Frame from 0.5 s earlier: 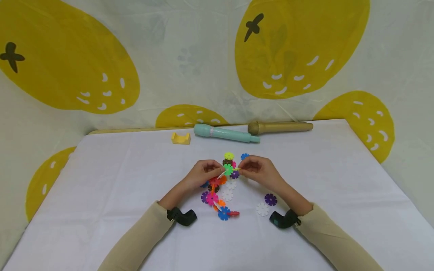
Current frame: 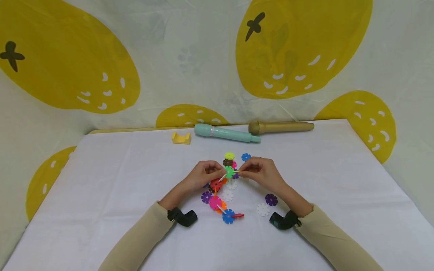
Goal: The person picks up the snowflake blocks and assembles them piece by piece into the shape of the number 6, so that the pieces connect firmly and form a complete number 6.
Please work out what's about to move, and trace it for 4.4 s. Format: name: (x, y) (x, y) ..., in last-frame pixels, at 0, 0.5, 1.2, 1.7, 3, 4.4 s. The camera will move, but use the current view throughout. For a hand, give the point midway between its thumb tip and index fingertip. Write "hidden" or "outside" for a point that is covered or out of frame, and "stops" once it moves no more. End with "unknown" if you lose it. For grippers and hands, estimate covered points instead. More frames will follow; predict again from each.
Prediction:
white snowflake block: (263, 209) (263, 209) (263, 209) (263, 209) (263, 209) (249, 185)
right hand: (244, 174) (244, 174) (243, 175) (242, 176) (261, 206) (252, 183)

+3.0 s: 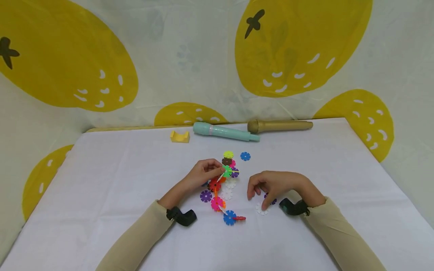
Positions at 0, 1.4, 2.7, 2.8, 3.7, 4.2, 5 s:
white snowflake block: (262, 208) (248, 183) (242, 174) (240, 173) stops
right hand: (260, 205) (251, 182) (246, 170) (246, 170) (245, 169) (252, 179) (267, 195)

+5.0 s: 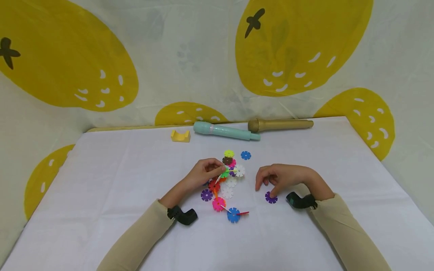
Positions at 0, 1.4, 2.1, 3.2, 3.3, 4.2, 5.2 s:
yellow snowflake block: (231, 172) (232, 171) (232, 169) (231, 168) (231, 167) (225, 176) (223, 177)
white snowflake block: (239, 171) (239, 170) (239, 167) (238, 164) (237, 163) (232, 170) (229, 171)
purple snowflake block: (271, 197) (266, 189) (258, 179) (246, 167) (246, 165) (240, 170) (237, 171)
right hand: (267, 194) (268, 193) (263, 180) (251, 170) (251, 169) (245, 174) (243, 173)

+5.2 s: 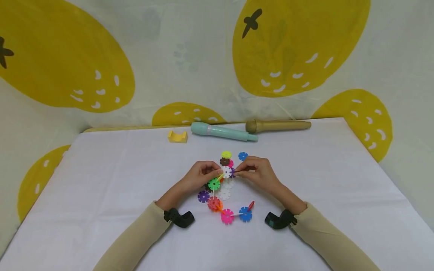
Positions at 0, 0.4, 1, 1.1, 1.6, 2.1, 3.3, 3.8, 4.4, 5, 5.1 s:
yellow snowflake block: (220, 178) (222, 176) (219, 176) (219, 175) (218, 174) (218, 174) (218, 174) (217, 176) (210, 186) (208, 189) (208, 189)
white snowflake block: (227, 172) (227, 169) (224, 169) (224, 169) (224, 167) (223, 167) (223, 167) (221, 169) (214, 179) (210, 181) (210, 181)
purple snowflake block: (234, 172) (234, 169) (231, 167) (231, 167) (230, 166) (230, 166) (230, 166) (228, 167) (220, 173) hidden hidden
purple snowflake block: (231, 174) (231, 174) (231, 174) (231, 174) (232, 172) (235, 171) (239, 166) (236, 166) (229, 170) stops
right hand: (240, 174) (240, 172) (238, 173) (237, 173) (238, 173) (240, 172) (242, 162) (240, 163) (236, 167) (235, 174) (235, 177)

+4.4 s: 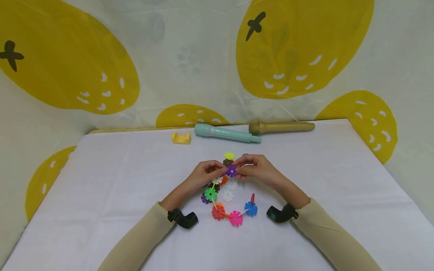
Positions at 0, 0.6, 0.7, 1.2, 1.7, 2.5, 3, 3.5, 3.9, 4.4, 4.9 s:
purple snowflake block: (232, 172) (229, 174) (229, 174) (230, 173) (229, 172) (228, 171) (228, 173) (225, 172) (222, 171) (222, 173) (224, 175)
white snowflake block: (232, 185) (232, 185) (232, 185) (232, 185) (234, 178) (237, 172) (234, 174) (232, 171) stops
right hand: (239, 168) (238, 175) (238, 178) (238, 187) (241, 179) (242, 174) (239, 176) (242, 174) (239, 184) (232, 197) (236, 194)

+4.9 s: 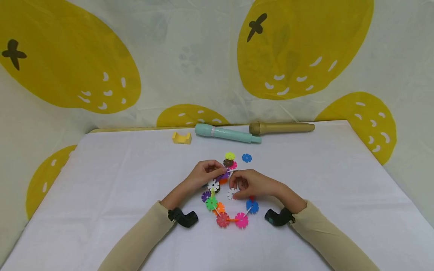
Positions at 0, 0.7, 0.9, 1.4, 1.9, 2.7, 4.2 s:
yellow snowflake block: (212, 195) (211, 196) (211, 196) (210, 196) (211, 196) (210, 197) (206, 206)
white snowflake block: (214, 185) (211, 186) (211, 186) (210, 187) (211, 186) (209, 188) (204, 197)
purple snowflake block: (224, 175) (222, 176) (222, 176) (222, 176) (222, 176) (219, 177) (212, 184)
white snowflake block: (231, 171) (230, 171) (230, 171) (230, 171) (230, 171) (226, 172) (219, 178)
white snowflake block: (233, 193) (238, 185) (239, 181) (240, 170) (240, 170) (235, 171) (226, 173)
right hand: (236, 194) (242, 183) (243, 179) (244, 168) (245, 168) (240, 168) (234, 157)

